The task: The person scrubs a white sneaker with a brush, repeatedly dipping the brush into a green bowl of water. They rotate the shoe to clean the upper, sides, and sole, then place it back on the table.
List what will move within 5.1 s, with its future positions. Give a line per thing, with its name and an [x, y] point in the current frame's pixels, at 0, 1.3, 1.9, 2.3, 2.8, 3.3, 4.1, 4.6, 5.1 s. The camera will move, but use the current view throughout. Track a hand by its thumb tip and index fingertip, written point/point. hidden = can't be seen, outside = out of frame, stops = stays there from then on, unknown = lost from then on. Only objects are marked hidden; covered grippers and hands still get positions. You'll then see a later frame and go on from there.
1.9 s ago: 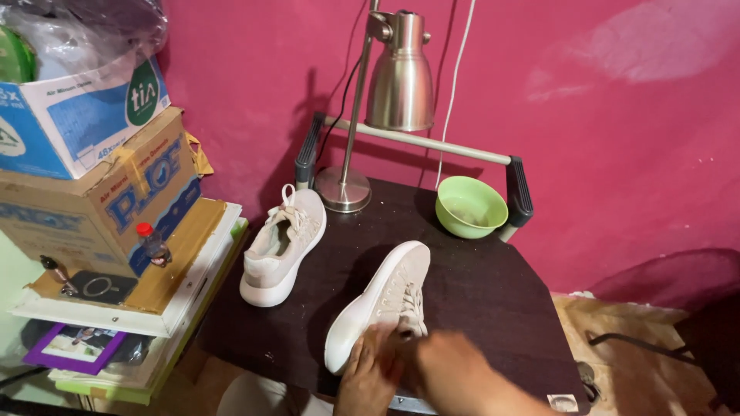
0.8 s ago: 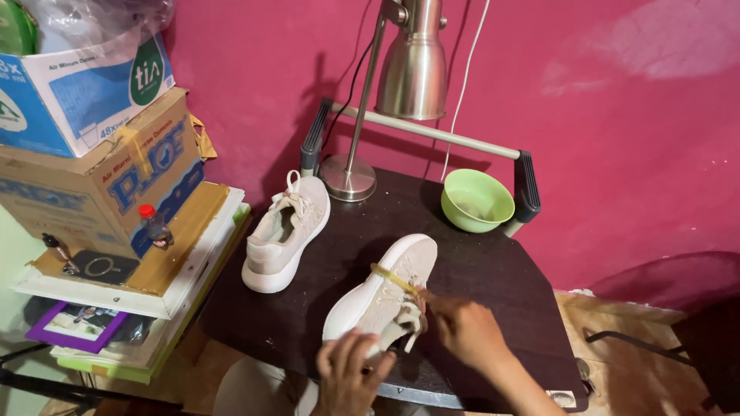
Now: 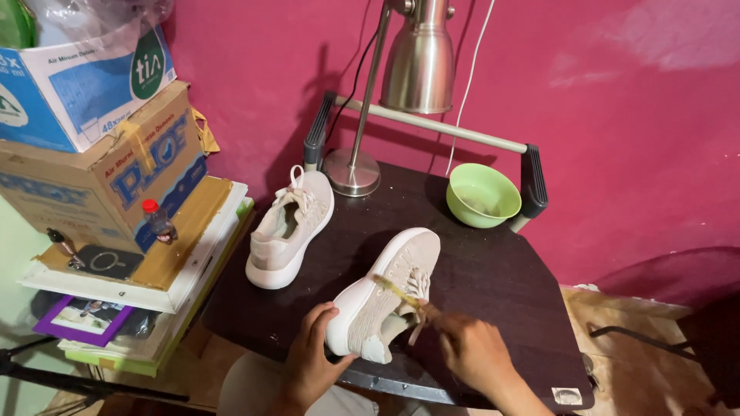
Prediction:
white sneaker: [386, 292] [415, 283] [423, 285] [424, 284] [416, 298] [396, 311] [381, 321] [370, 319] [363, 318]
yellow toothbrush: [404, 296] [434, 386] [460, 371] [431, 376] [443, 351] [426, 353] [422, 350] [452, 325] [450, 316]
left hand: [357, 355]/[336, 311] [434, 315]/[414, 309] [431, 293]/[422, 301] [427, 293]/[424, 284] [401, 307]/[403, 295] [355, 317]/[364, 308] [324, 321]/[341, 315] [308, 326]/[328, 319] [300, 318]/[323, 313]
right hand: [449, 337]/[423, 307] outside/[445, 414] [478, 398]/[478, 378] [460, 402]/[456, 389] [461, 394]/[460, 373] [438, 394]/[433, 370] [440, 394]/[436, 359] [444, 385]/[454, 339] [448, 382]/[457, 335]

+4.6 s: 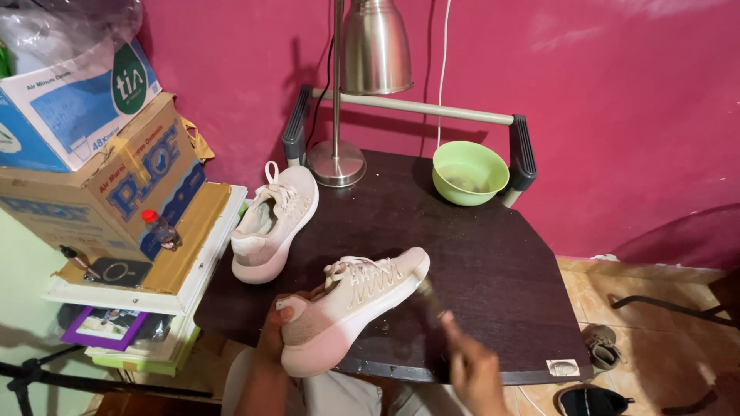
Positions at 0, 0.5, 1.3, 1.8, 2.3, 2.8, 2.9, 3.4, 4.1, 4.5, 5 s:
white sneaker: [353, 306] [348, 306] [345, 303] [345, 306] [347, 305] [348, 306] [346, 302] [348, 305] [347, 305] [346, 304] [341, 293]
yellow toothbrush: [437, 306] [434, 297] [415, 306] [426, 300] [422, 306] [397, 328] [412, 304] [416, 310] [386, 341] [409, 315] [470, 303]
left hand: [290, 317]/[313, 309] [283, 311]/[309, 304] [285, 309]/[303, 306] [289, 314]/[308, 305] [290, 312]/[301, 310] [288, 318]/[306, 301] [288, 318]/[306, 300] [285, 319]/[305, 300] [289, 318]/[309, 298] [290, 318]/[311, 298] [280, 293]/[280, 285]
right hand: [433, 365]/[438, 319] [437, 363]/[442, 315] [440, 351]/[424, 324] [438, 352]/[428, 324] [440, 350]/[431, 324] [427, 360]/[416, 346] [428, 355]/[416, 344] [434, 359]/[422, 336] [420, 367]/[407, 351] [423, 363]/[408, 343] [477, 338]/[478, 312]

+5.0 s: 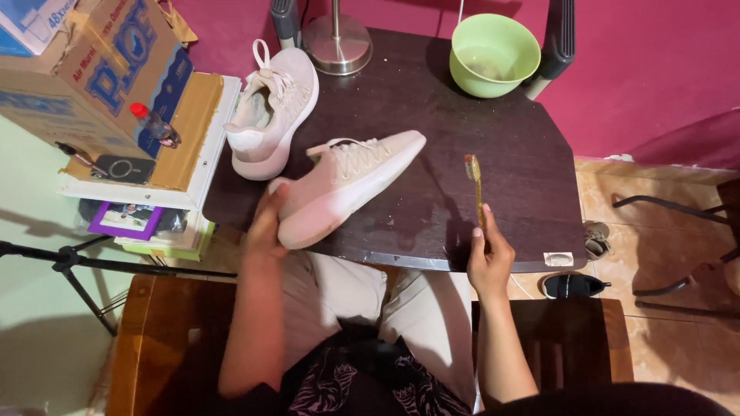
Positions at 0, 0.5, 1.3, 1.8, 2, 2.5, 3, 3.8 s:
white sneaker: [346, 186] [353, 182] [368, 194] [370, 201] [371, 197] [366, 183] [361, 170] [350, 158]
yellow toothbrush: [478, 196] [392, 218] [387, 221] [398, 211] [420, 196] [411, 212] [426, 203] [411, 217]
left hand: [284, 186]/[284, 178] [283, 207]/[307, 206] [302, 213]/[326, 216] [303, 221]/[327, 222] [305, 218]/[327, 218] [301, 212]/[323, 210] [298, 205]/[324, 199] [295, 209]/[314, 197]
right hand: [481, 230]/[485, 205] [432, 243]/[422, 225] [441, 242]/[423, 226] [449, 232]/[431, 224] [446, 239]/[430, 220] [437, 254]/[420, 234] [450, 248]/[439, 229] [429, 257]/[428, 231]

